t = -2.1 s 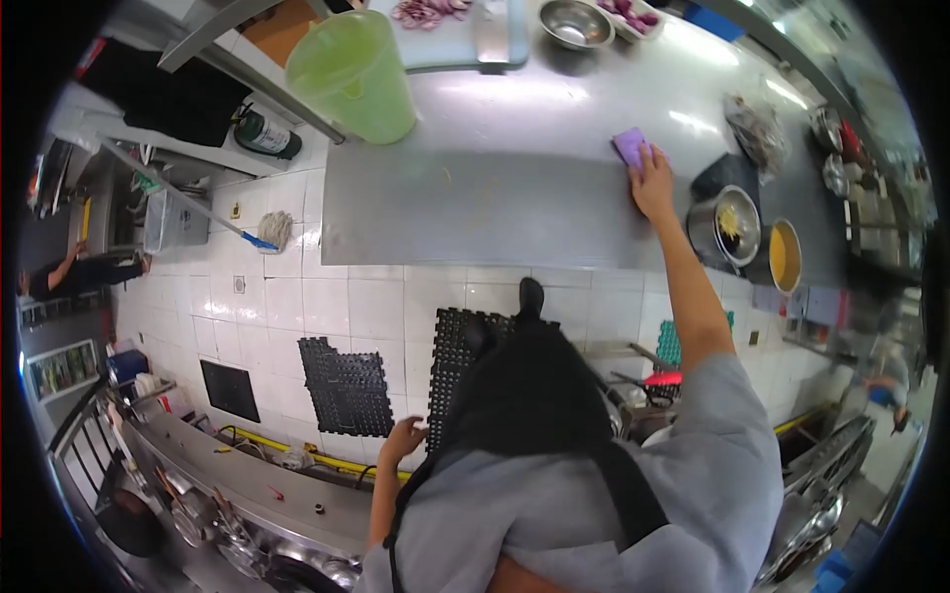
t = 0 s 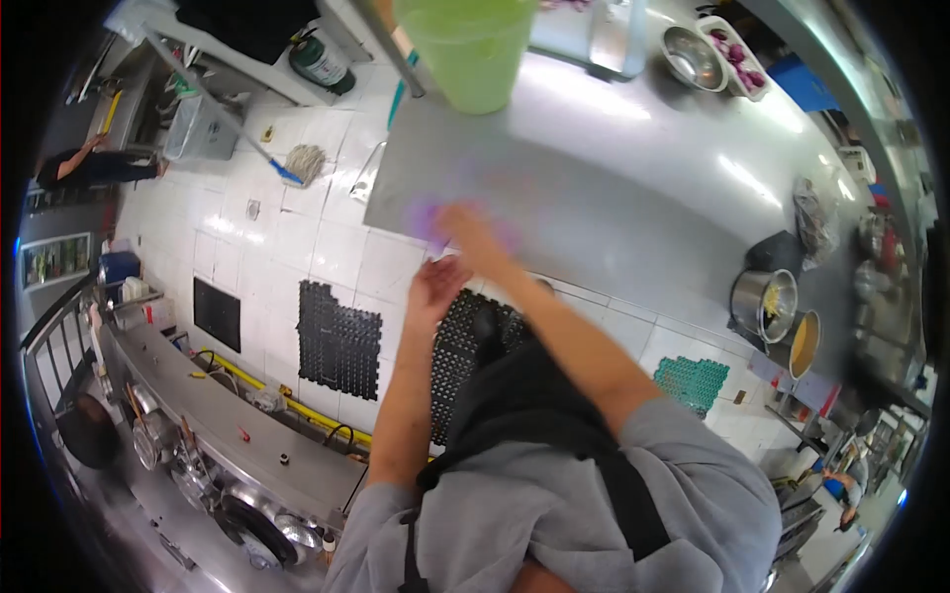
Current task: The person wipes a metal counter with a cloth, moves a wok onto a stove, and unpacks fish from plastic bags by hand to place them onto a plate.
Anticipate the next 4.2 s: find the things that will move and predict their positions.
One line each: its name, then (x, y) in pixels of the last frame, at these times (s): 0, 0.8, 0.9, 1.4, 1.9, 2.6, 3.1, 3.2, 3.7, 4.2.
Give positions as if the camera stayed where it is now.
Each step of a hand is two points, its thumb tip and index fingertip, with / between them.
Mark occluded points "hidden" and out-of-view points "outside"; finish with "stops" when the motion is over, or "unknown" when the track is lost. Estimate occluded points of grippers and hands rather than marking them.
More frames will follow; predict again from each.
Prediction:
purple cloth: (445, 225) (635, 101) (583, 106) (553, 180) (614, 100) hidden hidden hidden hidden hidden
left hand: (427, 260)/(444, 258) (319, 310)/(332, 311) (305, 283)/(319, 285) (363, 64)/(358, 40) (354, 154)/(351, 128) (655, 345)/(664, 315) (653, 522)/(623, 537) (606, 544)/(578, 556) (507, 535)/(516, 535) (473, 585)/outside
right hand: (464, 236)/(453, 222) (619, 117)/(628, 97) (577, 132)/(578, 109) (554, 216)/(546, 188) (608, 128)/(631, 104) (599, 459)/(609, 448) (604, 558)/(614, 563) (592, 558)/(601, 564) (381, 470)/(378, 466) (404, 507)/(404, 503)

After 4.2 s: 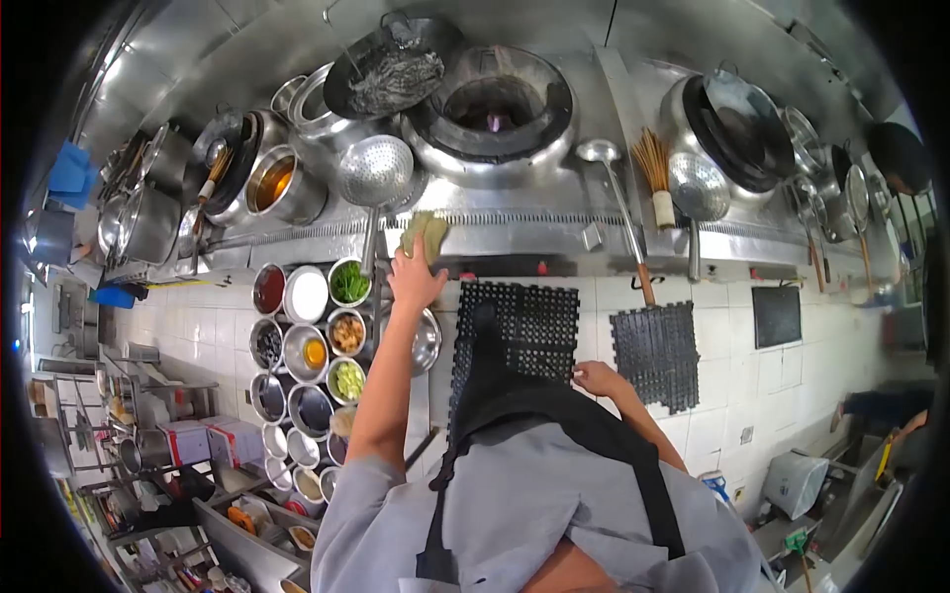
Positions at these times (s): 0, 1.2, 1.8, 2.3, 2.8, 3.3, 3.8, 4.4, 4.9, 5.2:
olive-yellow rag: (425, 234) (374, 140) (386, 129) (374, 127) (380, 132) (382, 127) stops
long steel ladle: (623, 212) (623, 212) (623, 212) (623, 212) (623, 212) (623, 210) (624, 214) (640, 175) (588, 90) (489, 50)
left hand: (443, 276)/(417, 235) (360, 111)/(378, 117) (378, 103)/(388, 105) (373, 103)/(382, 105) (374, 106)/(384, 109) (375, 102)/(387, 105) (377, 103)/(389, 107) (375, 99)/(389, 105) (370, 96)/(388, 100) (379, 103)/(392, 108)
right hand: (576, 380)/(575, 370) (603, 331)/(605, 337) (592, 327)/(590, 331) (578, 356)/(578, 363) (587, 343)/(584, 347) (619, 279)/(619, 284) (634, 267)/(646, 238) (639, 230)/(643, 229) (578, 134)/(582, 133) (476, 67)/(477, 61)

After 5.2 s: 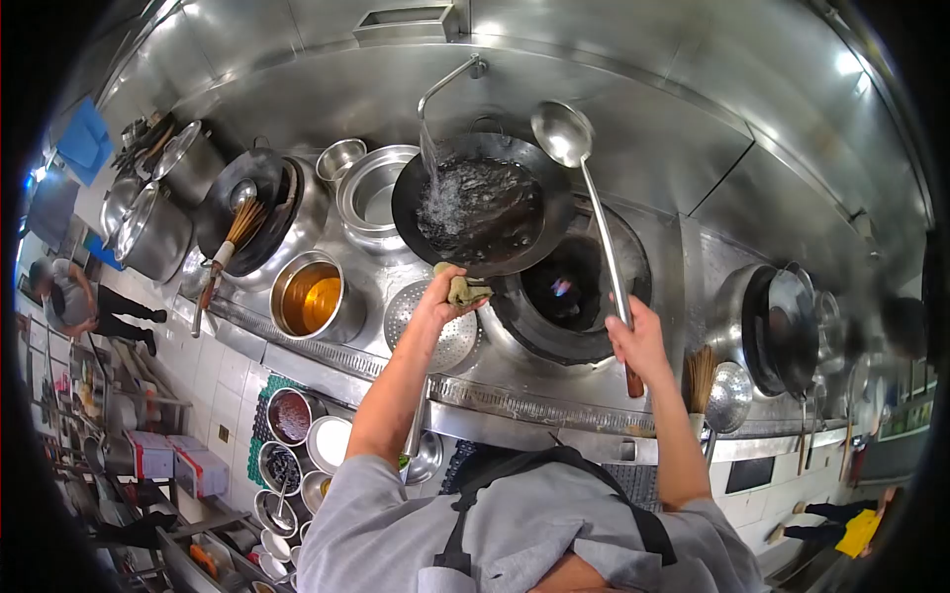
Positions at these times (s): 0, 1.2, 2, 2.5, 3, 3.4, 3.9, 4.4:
olive-yellow rag: (463, 288) (469, 322) (552, 388) (553, 371) (551, 370) (474, 419) stops
black wok: (482, 203) (492, 226) (577, 287) (583, 283) (576, 278) stops
long steel ladle: (601, 237) (670, 277) (668, 378) (663, 391) (658, 395) (664, 400) hidden hidden
left hand: (464, 269)/(475, 274) (474, 308)/(479, 306) (565, 382)/(564, 373) (568, 362)/(569, 360) (570, 359)/(559, 358) (486, 437)/(471, 410) (489, 493)/(473, 475) outside
right hand: (610, 320)/(610, 305) (667, 351)/(668, 334) (670, 444)/(679, 427) (659, 452)/(673, 437) (653, 455)/(666, 435) (650, 470)/(663, 448) (556, 489)/(539, 472) outside

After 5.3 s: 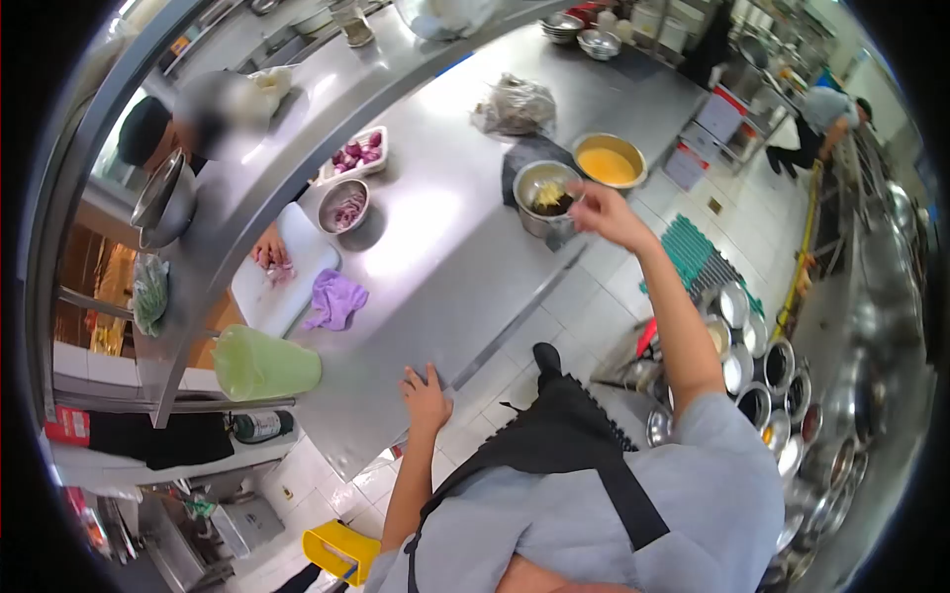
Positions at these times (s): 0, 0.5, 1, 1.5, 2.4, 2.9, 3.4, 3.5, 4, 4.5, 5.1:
large plastic bag of fish: (517, 107) (518, 100) (431, 194) (410, 259) (396, 293) (384, 358) (382, 351) (383, 351) (414, 339) (377, 364) (377, 364)
small plastic bag of fish: hidden hidden (516, 79) (517, 78) (422, 144) (428, 266) stops
left hand: (448, 402)/(428, 365) (460, 385)/(421, 352) (441, 356)/(402, 334) (466, 305)/(422, 288) (364, 354)/(368, 352) (368, 392)/(371, 400) (371, 388)/(372, 398) (372, 389)/(373, 395) (361, 339)/(356, 339) (354, 405)/(358, 410) (392, 437)/(394, 436)
right hand: (572, 213)/(567, 195) (493, 114)/(497, 103) (431, 205)/(437, 207) (513, 99)/(513, 94) (432, 135)/(436, 139) (412, 360)/(404, 337) (395, 322)/(392, 318) (396, 316)/(393, 313) (467, 332)/(474, 344) (388, 312)/(385, 310) (457, 316)/(445, 299)

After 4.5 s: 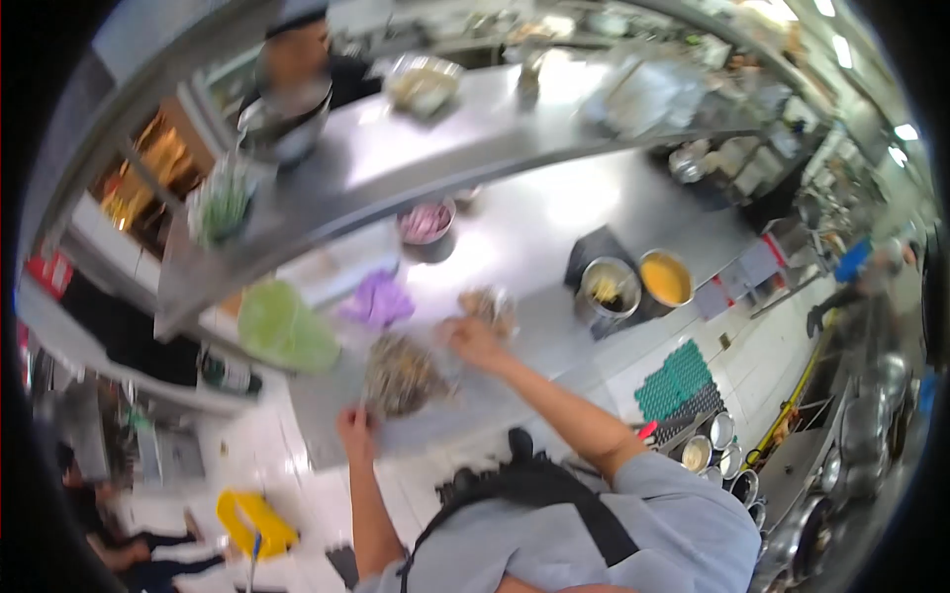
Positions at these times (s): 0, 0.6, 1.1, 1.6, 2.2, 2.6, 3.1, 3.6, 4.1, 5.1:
large plastic bag of fish: (407, 375) (407, 375) (407, 375) (407, 375) (407, 375) (407, 375) (407, 375) (407, 375) (400, 378) (388, 381)
white oval plate: hidden hidden hidden hidden hidden hidden (510, 347) (499, 250) stops
left hand: (365, 406)/(367, 412) (387, 449)/(388, 448) (409, 477)/(409, 475) (448, 511)/(451, 510) (410, 476)/(414, 476) (374, 450)/(375, 449) (369, 427)/(361, 416) (368, 430)/(361, 423) (354, 378)/(349, 376) (390, 363)/(392, 367)
right hand: (449, 338)/(445, 335) (529, 368)/(520, 349) outside (695, 20)/(692, 10) (720, 64)/(718, 48) (795, 205)/(810, 181) (558, 389)/(558, 380) (517, 279)/(516, 272) (453, 366)/(455, 361) (428, 359)/(420, 347)

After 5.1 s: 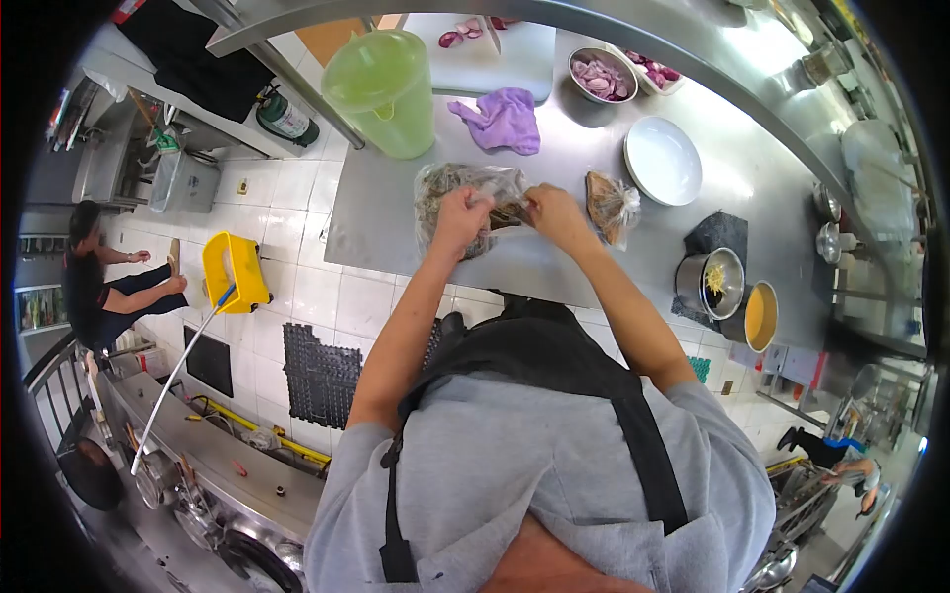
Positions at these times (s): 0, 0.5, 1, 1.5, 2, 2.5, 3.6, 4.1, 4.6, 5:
brown fish: (506, 215) (495, 196) (509, 178) (539, 164) (514, 185) (517, 183) (572, 166) (663, 161) stops
left hand: (488, 195)/(487, 200) (476, 182)/(478, 191) (472, 165)/(474, 172) (463, 168)/(466, 175) (472, 176)/(474, 184) (479, 177)/(482, 183) (490, 168)/(492, 175) (472, 181)/(475, 187) (440, 214)/(435, 207) (441, 234)/(435, 224)
right hand: (528, 214)/(526, 196) (500, 210)/(505, 194) (530, 183)/(526, 175) (574, 172)/(565, 172) (539, 188)/(535, 189) (518, 191)/(513, 192) (588, 172)/(584, 165) (684, 172)/(686, 170) (495, 213)/(492, 203) (483, 225)/(492, 210)

